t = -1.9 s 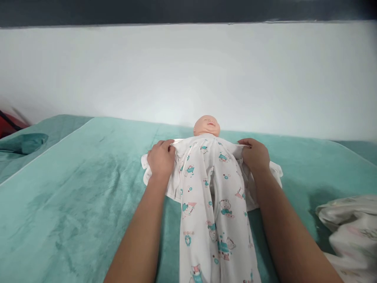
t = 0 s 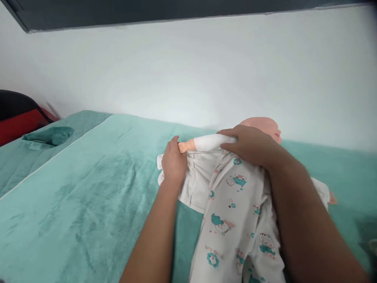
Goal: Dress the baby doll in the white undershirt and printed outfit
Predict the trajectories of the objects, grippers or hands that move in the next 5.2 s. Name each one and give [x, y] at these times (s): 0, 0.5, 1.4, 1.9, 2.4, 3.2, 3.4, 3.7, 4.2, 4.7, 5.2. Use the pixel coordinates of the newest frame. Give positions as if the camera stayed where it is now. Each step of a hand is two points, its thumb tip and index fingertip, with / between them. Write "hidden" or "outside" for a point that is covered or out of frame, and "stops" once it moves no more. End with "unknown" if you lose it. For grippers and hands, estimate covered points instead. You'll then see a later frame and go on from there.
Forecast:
baby doll: [250, 145] [234, 144] [225, 143] [225, 140] [217, 144] [199, 133] [195, 134] [207, 141] [213, 151] stops
white baby pants with teal animal print: [242, 224] [242, 224] [242, 224] [242, 224] [242, 224] [242, 224] [242, 224] [242, 224] [217, 208] [222, 239] [224, 241]
white baby shirt with teal print: [197, 179] [190, 180] [291, 194] [305, 194] [312, 194] [258, 182] [257, 181] [275, 194] stops
left hand: [182, 151]/[180, 139] [180, 152]/[182, 143] [174, 155]/[176, 143] [257, 154]/[252, 150] [258, 159]/[256, 155] [235, 129]/[238, 129] [233, 126]/[233, 126] [245, 145]/[244, 142] [206, 147]/[201, 145] [209, 154]/[198, 169] [208, 207]/[198, 195]
right hand: [224, 144]/[219, 136] [221, 141]/[213, 138] [268, 158]/[256, 151] [264, 156]/[251, 148] [271, 158]/[263, 144] [291, 157]/[289, 148] [291, 156]/[292, 148] [302, 147]/[303, 142] [225, 154]/[230, 149] [239, 164]/[256, 178] [241, 200]/[254, 206]

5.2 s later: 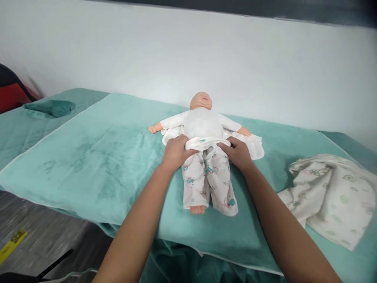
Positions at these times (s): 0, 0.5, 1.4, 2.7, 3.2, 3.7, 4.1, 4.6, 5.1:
white baby pants with teal animal print: [207, 173] [208, 176] [204, 178] [209, 204] [210, 207] [198, 231] [204, 235] [224, 242] [223, 277]
left hand: [198, 150]/[190, 146] [198, 170]/[192, 157] [205, 227]/[196, 172] [217, 260]/[218, 218] [214, 253]/[219, 221] [195, 280]/[207, 248] outside outside unknown
right hand: [218, 145]/[226, 150] [221, 159]/[226, 161] [213, 225]/[228, 174] [237, 250]/[227, 226] [238, 264]/[221, 231] unknown

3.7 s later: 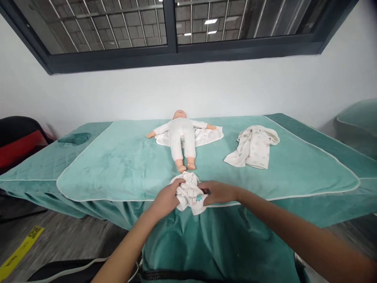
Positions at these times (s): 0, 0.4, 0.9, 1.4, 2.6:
white baby pants with teal animal print: [190, 193] [191, 189] [190, 174] [186, 185] [190, 163]
left hand: [182, 197]/[187, 183] [179, 199]/[177, 191] [164, 161]/[170, 159] [172, 171]/[161, 174] [198, 172]/[183, 147]

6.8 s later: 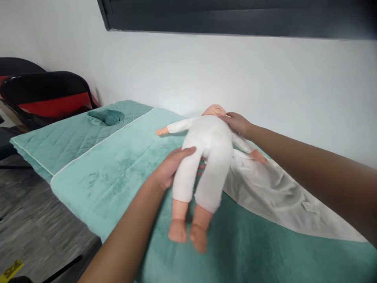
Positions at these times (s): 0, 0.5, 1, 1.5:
baby doll: [206, 141] [186, 140] [190, 141] [190, 141]
white baby shirt with teal print: [274, 193] [274, 193] [267, 187] [272, 259]
left hand: [197, 148]/[203, 153] [169, 146]/[173, 149] [133, 243]/[129, 234] outside
right hand: [219, 116]/[223, 116] [222, 132]/[223, 136] [269, 193]/[264, 191] unknown

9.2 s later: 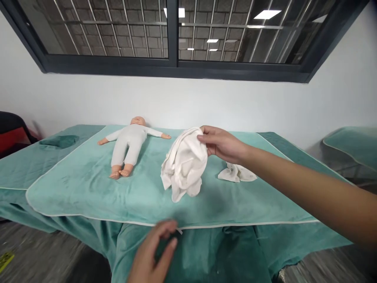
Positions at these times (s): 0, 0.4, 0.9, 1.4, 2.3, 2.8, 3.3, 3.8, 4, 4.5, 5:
cream baby shirt with pale print: [185, 164] [191, 188] [180, 183] [190, 180] [192, 172] [185, 180] [190, 182] [191, 167] [190, 163] [194, 172] [189, 178]
cream baby pants with pale print: [237, 173] [237, 173] [243, 159] [253, 158] stops
left hand: [176, 247]/[180, 226] [181, 172]/[180, 171] [170, 160]/[168, 161] [185, 159]/[181, 157] [155, 161]/[162, 151] [166, 163]/[162, 160] [179, 174]/[174, 175] [151, 158]/[160, 145] [147, 154]/[152, 143] [160, 153]/[157, 148] [178, 162]/[177, 158]
right hand: [198, 136]/[198, 139] [190, 165]/[187, 168] [227, 170]/[221, 163] [205, 179]/[196, 168] [221, 157]/[208, 155] [195, 176]/[189, 175] [209, 156]/[213, 158] [221, 148]/[209, 144] [225, 147]/[216, 144] [218, 149]/[215, 146] [199, 162]/[198, 157]

